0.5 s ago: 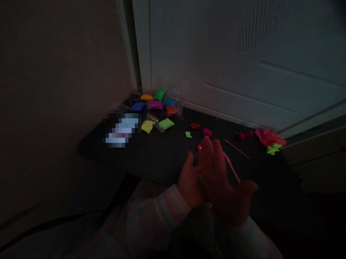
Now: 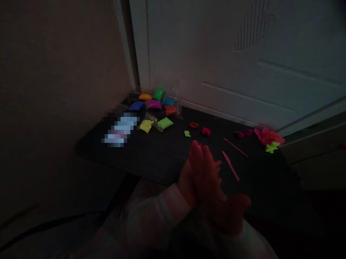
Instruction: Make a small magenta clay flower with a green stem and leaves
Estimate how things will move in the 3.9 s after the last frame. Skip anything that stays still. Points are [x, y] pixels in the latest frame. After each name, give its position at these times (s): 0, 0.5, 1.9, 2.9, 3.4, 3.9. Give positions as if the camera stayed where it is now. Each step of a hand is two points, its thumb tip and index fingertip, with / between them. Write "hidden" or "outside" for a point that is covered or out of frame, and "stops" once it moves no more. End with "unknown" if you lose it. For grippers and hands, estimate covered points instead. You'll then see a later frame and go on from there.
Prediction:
pink plastic clay knife: [231, 165] hidden [227, 167] [214, 185] [214, 188] [211, 185]
small rolled green clay piece: hidden [199, 180] [215, 172] stops

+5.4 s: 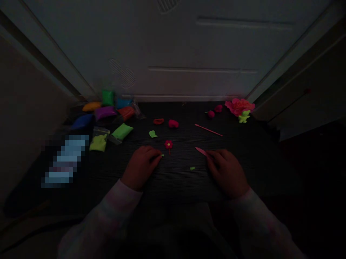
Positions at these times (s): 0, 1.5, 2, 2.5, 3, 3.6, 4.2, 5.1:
small rolled green clay piece: [162, 155] [164, 156] [163, 157] [163, 157] [166, 158] [171, 179] stops
left hand: [161, 157]/[162, 156] [163, 157]/[164, 155] [159, 156]/[160, 151] [162, 161]/[164, 155] [163, 159]/[166, 158] [169, 179]/[172, 181] [169, 181]/[173, 177] [158, 180]/[165, 174]
right hand: [208, 159]/[206, 153] [208, 159]/[206, 153] [208, 159]/[205, 154] [193, 148]/[188, 148] [187, 143]/[183, 141] [223, 161]/[213, 154] [176, 186]/[174, 179] [175, 186]/[172, 178]

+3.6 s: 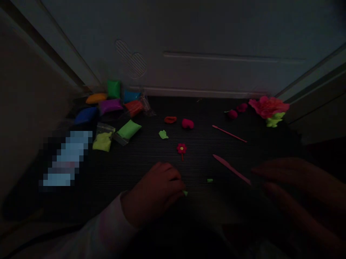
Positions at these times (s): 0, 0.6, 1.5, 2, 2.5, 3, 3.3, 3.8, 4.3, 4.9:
small rolled green clay piece: [185, 193] [184, 193] [183, 192] [182, 190] [183, 189] [184, 189] [185, 188] [186, 189] [186, 191] [180, 174]
left hand: [183, 193]/[185, 195] [182, 194]/[185, 189] [169, 193]/[177, 186] [162, 188]/[170, 183] [163, 189]/[170, 182] [163, 188]/[169, 182] [164, 188]/[170, 182] [164, 188]/[170, 182] [169, 189]/[173, 183] [177, 175]/[180, 173]
right hand: [268, 189]/[251, 175] [189, 202]/[187, 193] [190, 202]/[185, 191] [191, 220]/[182, 193] [193, 224]/[182, 193] [193, 221]/[182, 193] [194, 219]/[184, 191] [199, 213]/[189, 190] [202, 209]/[191, 189] [221, 191]/[210, 175]

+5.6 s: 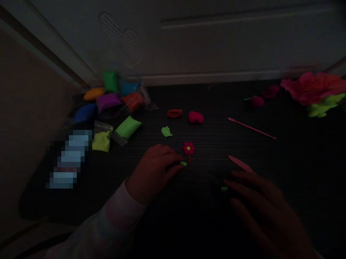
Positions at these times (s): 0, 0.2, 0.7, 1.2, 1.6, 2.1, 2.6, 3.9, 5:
small rolled green clay piece: [183, 163] [184, 163] [183, 160] [183, 160] [183, 160] [182, 160] [180, 164] [177, 186] [176, 184]
right hand: [235, 201]/[225, 184] [237, 199]/[226, 184] [237, 200]/[226, 182] [240, 191]/[231, 176] [244, 187]/[235, 174] [249, 186]/[238, 172] [250, 186]/[238, 171] [249, 185]/[237, 169] [248, 187]/[239, 172]

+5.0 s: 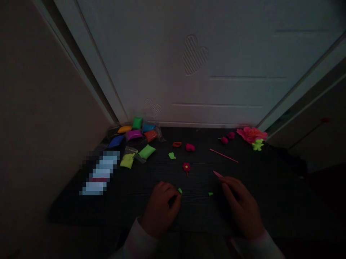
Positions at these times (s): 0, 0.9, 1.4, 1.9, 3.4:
left hand: [178, 195]/[180, 198] [171, 197]/[182, 189] [173, 193]/[179, 186] [173, 193]/[179, 187] [175, 196]/[180, 192]
right hand: [223, 187]/[219, 180] [192, 207]/[182, 197] [184, 198]/[183, 192] [183, 196]/[182, 194] [185, 198]/[183, 196]

